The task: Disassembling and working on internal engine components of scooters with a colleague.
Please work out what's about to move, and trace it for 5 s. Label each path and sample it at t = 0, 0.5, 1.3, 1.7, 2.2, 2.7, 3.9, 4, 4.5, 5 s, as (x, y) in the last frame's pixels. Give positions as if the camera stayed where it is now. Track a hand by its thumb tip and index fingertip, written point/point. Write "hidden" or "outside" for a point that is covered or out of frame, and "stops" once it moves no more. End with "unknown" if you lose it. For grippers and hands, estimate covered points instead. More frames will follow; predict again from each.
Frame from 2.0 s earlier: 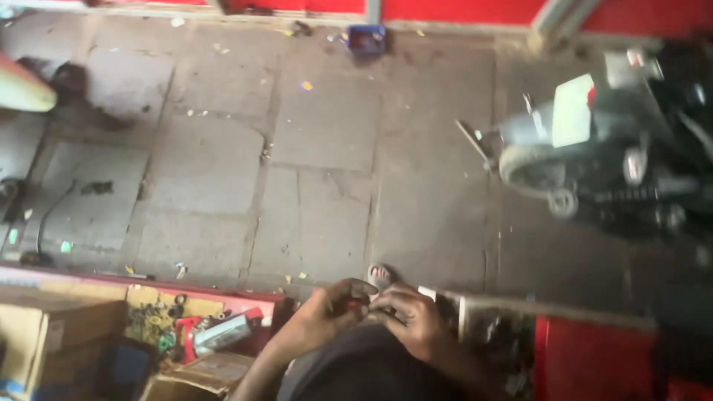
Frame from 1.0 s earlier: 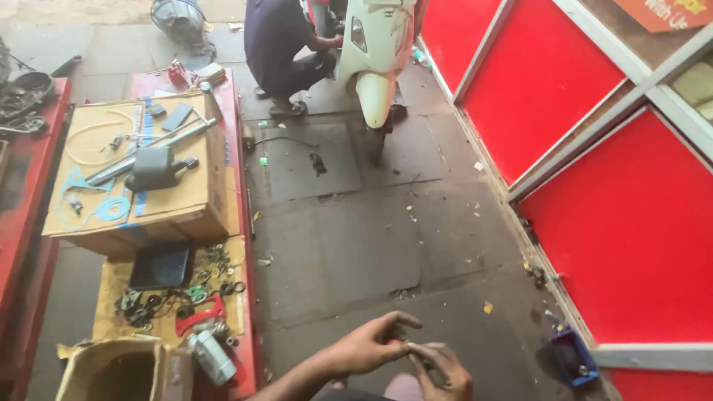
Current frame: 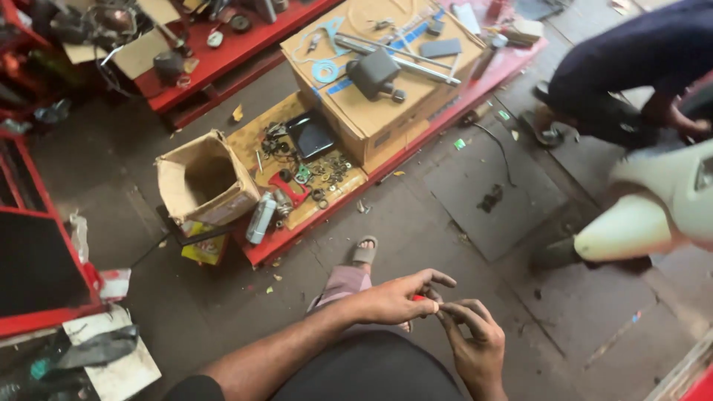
small red-handled tool: (419, 299) (449, 233) (447, 196) (442, 200) (418, 208) (409, 198) hidden hidden hidden outside
left hand: (435, 308)/(453, 283) (466, 237)/(475, 210) (460, 199)/(466, 177) (454, 200)/(462, 182) (431, 212)/(434, 186) (435, 198)/(433, 198) (427, 249)/(423, 254) (435, 255)/(432, 258) (525, 294)/(532, 291) outside
right hand: (442, 314)/(444, 302) (473, 239)/(471, 230) (465, 203)/(464, 196) (458, 208)/(461, 204) (430, 220)/(432, 216) (435, 213)/(433, 212) (477, 248)/(476, 245) (498, 261)/(496, 257) (656, 351)/(641, 346) outside

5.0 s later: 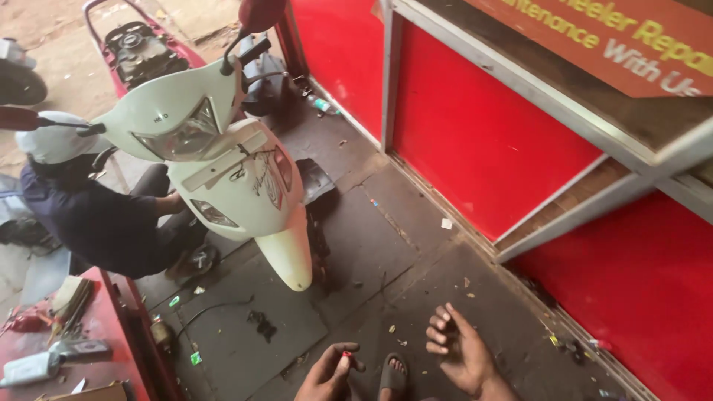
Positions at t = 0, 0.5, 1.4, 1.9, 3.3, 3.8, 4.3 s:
small red-handled tool: (346, 354) (328, 183) (208, 25) (199, 40) hidden hidden (237, 96)
left hand: (345, 357)/(353, 349) (340, 173)/(341, 182) (209, 16)/(203, 22) (204, 39)/(197, 40) unknown
right hand: (447, 307)/(444, 321) (420, 218)/(417, 216) (358, 61)/(359, 71) (308, 56)/(313, 64) (286, 21)/(291, 27) (277, 15)/(283, 21) (283, 11)/(290, 16)

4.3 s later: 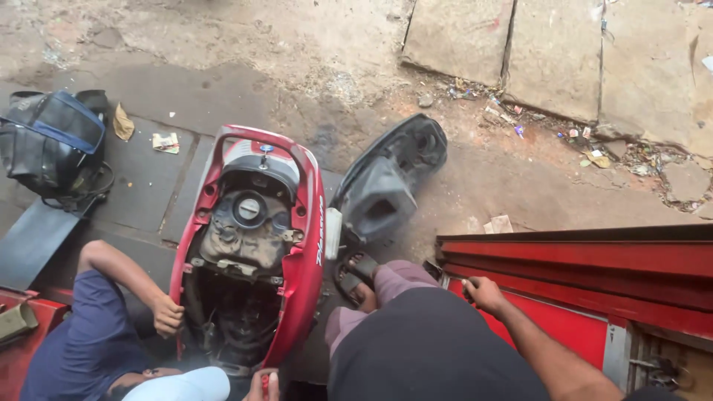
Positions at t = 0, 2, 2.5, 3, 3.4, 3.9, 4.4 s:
right hand: (464, 280)/(465, 292) (460, 167)/(461, 165) unknown

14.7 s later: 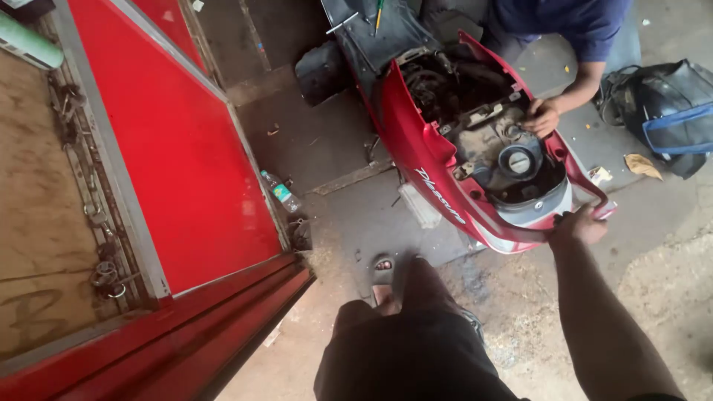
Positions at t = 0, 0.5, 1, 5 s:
right hand: (593, 200)/(588, 204) (601, 210)/(602, 215) (596, 216)/(582, 215) (577, 263)/(572, 276)

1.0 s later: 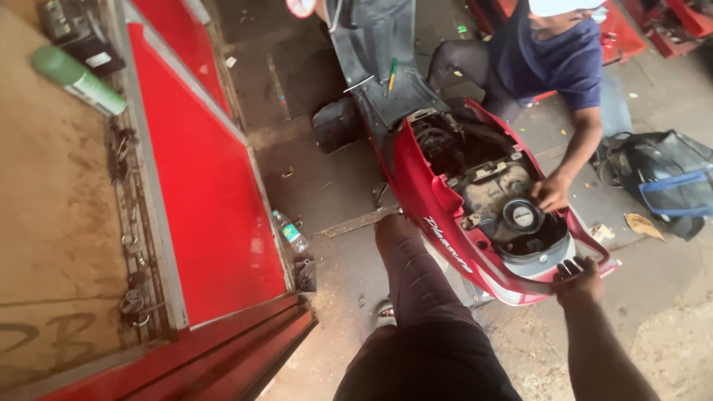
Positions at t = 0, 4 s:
left hand: (351, 382)/(346, 389) (267, 154)/(266, 159)
right hand: (589, 257)/(576, 255) (573, 302)/(569, 314)

